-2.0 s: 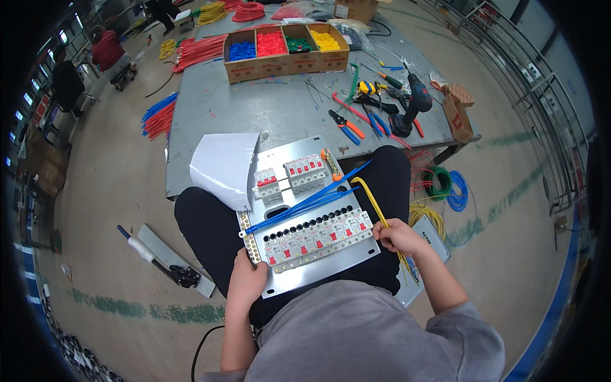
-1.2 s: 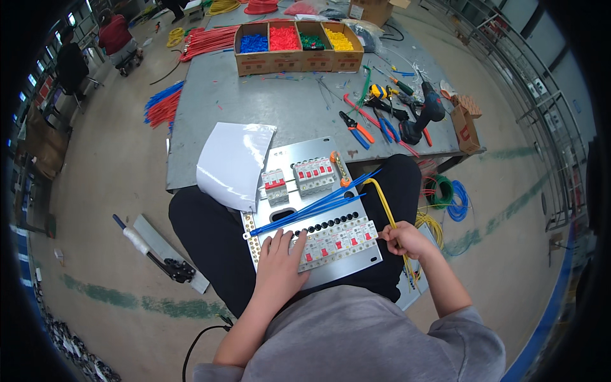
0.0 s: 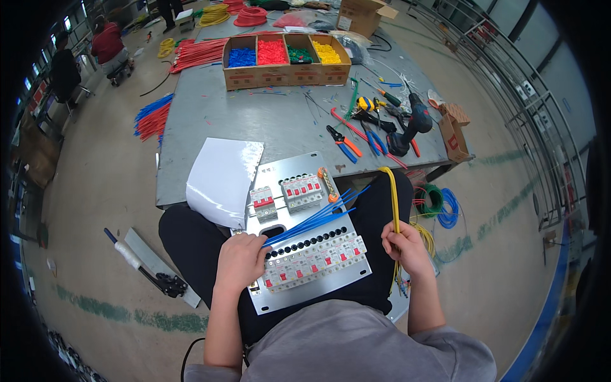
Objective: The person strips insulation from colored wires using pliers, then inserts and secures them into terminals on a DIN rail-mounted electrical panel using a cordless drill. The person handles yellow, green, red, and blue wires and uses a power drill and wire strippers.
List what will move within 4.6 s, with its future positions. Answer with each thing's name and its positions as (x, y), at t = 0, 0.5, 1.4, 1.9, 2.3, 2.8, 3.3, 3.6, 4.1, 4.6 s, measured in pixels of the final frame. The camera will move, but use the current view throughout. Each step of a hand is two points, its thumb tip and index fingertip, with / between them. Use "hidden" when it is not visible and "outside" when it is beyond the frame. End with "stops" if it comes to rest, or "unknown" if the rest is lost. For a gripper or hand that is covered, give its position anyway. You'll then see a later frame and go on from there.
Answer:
yellow wire bundle: (396, 218) (387, 218) (420, 212) (372, 188) (324, 188) (290, 218) (270, 213) (270, 225) (268, 234) (267, 233)
blue wire bundle: (309, 223) (316, 233) (290, 154) (284, 166) stops
left hand: (268, 249)/(264, 242) (282, 265)/(278, 259) (259, 171)/(254, 166) (250, 206)/(257, 207) (244, 214)/(254, 218) (260, 223)/(266, 219) (274, 229)/(272, 219) (273, 237)/(272, 234) (269, 239)/(268, 239) (269, 237)/(266, 239)
right hand: (388, 233)/(384, 235) (380, 232)/(375, 231) (433, 200)/(419, 216) (359, 197)/(349, 197) (303, 203)/(303, 197) (276, 232)/(276, 225) (274, 234)/(269, 227) (276, 223)/(270, 222) (266, 228)/(270, 237) (266, 226)/(270, 237)

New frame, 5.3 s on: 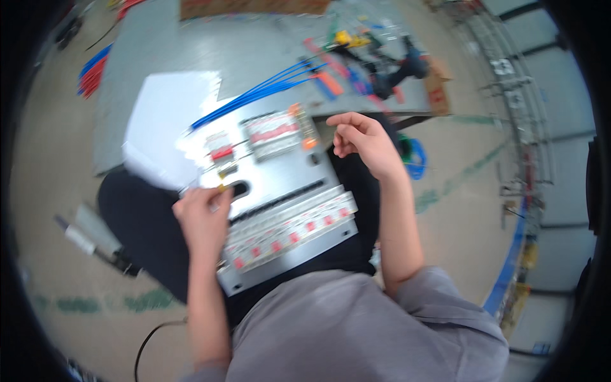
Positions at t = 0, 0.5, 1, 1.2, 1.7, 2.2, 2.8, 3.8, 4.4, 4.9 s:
yellow wire bundle: (221, 187) (224, 188) (227, 186) (228, 184) (231, 185) (230, 185) (228, 185) (224, 195) (224, 201) (218, 194)
cordless drill: (404, 70) (408, 68) (399, 59) (317, 122) (266, 136) (228, 135) (219, 133) (420, 76) (410, 70) (416, 72)
left hand: (227, 194)/(221, 195) (228, 200)/(222, 205) (231, 198)/(226, 201) (234, 196)/(230, 198) (236, 196)/(232, 200) (235, 196)/(231, 197) (234, 196)/(231, 199) (230, 209)/(221, 197) (228, 192)/(222, 202) (228, 202)/(218, 203)
right hand: (341, 127)/(331, 123) (396, 64)/(401, 64) (386, 77)/(387, 74) (330, 156)/(321, 131) (284, 159)/(273, 138) (257, 152)/(256, 135) (284, 139)/(275, 117) (414, 66)/(413, 69) (404, 60)/(405, 63) (358, 77)/(363, 68)

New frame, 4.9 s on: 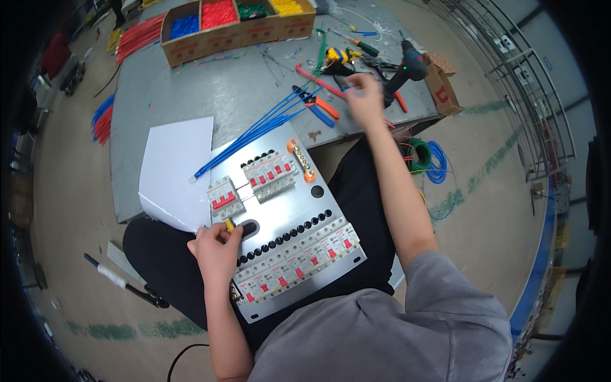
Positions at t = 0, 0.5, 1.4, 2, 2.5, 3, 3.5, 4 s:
yellow wire bundle: (230, 225) (229, 224) (231, 233) (232, 241) stops
green wire bundle: (321, 51) (322, 51) (238, 114) (301, 253) (305, 270) (307, 255) (317, 246) (342, 254)
left hand: (239, 232)/(230, 233) (238, 231)/(229, 234) (231, 181)/(246, 160) (285, 280)/(314, 307) (303, 301)/(315, 278) (296, 295)/(308, 277) (303, 285)/(302, 268) (316, 300)/(311, 287)
right hand: (351, 92)/(354, 82) (308, 75)/(322, 80) (296, 233)/(305, 232) (290, 267)/(275, 248) (302, 275)/(285, 272) (292, 245)/(283, 250) (308, 264)/(302, 251) (353, 270)/(329, 268)

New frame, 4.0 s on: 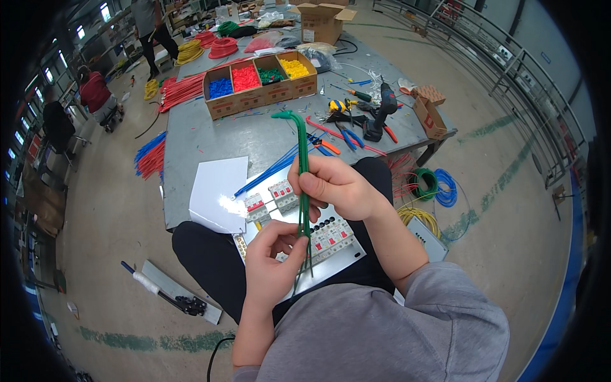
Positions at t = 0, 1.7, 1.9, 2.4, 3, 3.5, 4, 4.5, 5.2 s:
green wire bundle: (305, 186) (306, 189) (310, 186) (315, 188) (308, 180) (312, 177) (334, 175) (358, 172) (359, 167)
left hand: (305, 242)/(301, 231) (301, 233)/(304, 225) (303, 235)/(297, 238) (309, 247)/(303, 248) (302, 237)/(307, 225) (289, 244)/(307, 244) (308, 261)/(321, 256) (315, 275)/(326, 265) (303, 256)/(303, 243)
right hand: (300, 178)/(298, 191) (299, 166)/(295, 174) (302, 166)/(300, 174) (307, 168)/(305, 180) (297, 194)/(297, 201) (316, 170)/(312, 188) (349, 169)/(338, 188) (373, 156)/(356, 179) (360, 140)/(351, 158)

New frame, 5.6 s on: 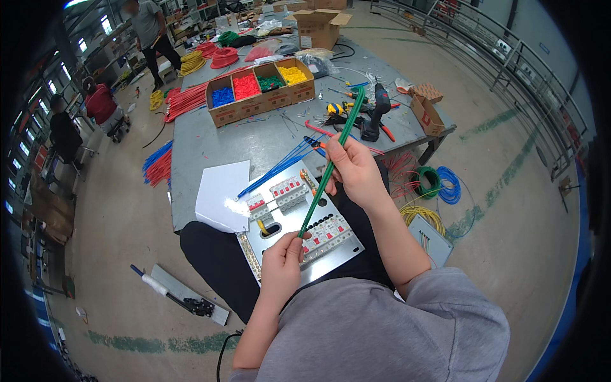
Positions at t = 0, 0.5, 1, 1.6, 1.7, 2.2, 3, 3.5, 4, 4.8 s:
green wire bundle: (333, 160) (338, 159) (335, 161) (330, 162) (321, 161) (279, 168) (272, 201) (276, 214) (275, 217) (272, 222)
left hand: (300, 239)/(308, 237) (305, 243)/(316, 244) (304, 243)/(319, 244) (265, 227)/(275, 224) (249, 228)/(257, 226) (246, 237)/(252, 238) (250, 235)/(254, 236) (264, 231)/(254, 221) (274, 231)/(254, 203) (274, 232)/(251, 204)
right hand: (332, 141)/(327, 156) (337, 148)/(332, 163) (325, 162)/(323, 170) (326, 155)/(324, 163) (308, 165)/(311, 171) (268, 180)/(273, 183) (268, 221)/(271, 220) (268, 219)/(274, 232) (271, 221)/(276, 229) (273, 226)/(278, 232)

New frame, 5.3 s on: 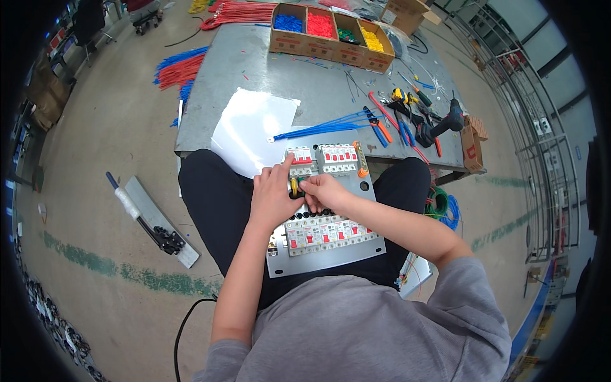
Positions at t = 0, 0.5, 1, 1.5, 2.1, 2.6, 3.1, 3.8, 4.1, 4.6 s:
cordless drill: (446, 123) (446, 123) (446, 123) (448, 122) (451, 87) (340, 115) (325, 127) (319, 126) (322, 124) (331, 125)
right hand: (300, 184)/(304, 195) (310, 188)/(302, 189) (422, 152)/(415, 157) (441, 118)/(443, 119) (437, 109)/(439, 107) (357, 142)/(359, 131) (348, 148)/(350, 138) (342, 148)/(337, 137) (346, 150)/(340, 138) (347, 151)/(345, 141)

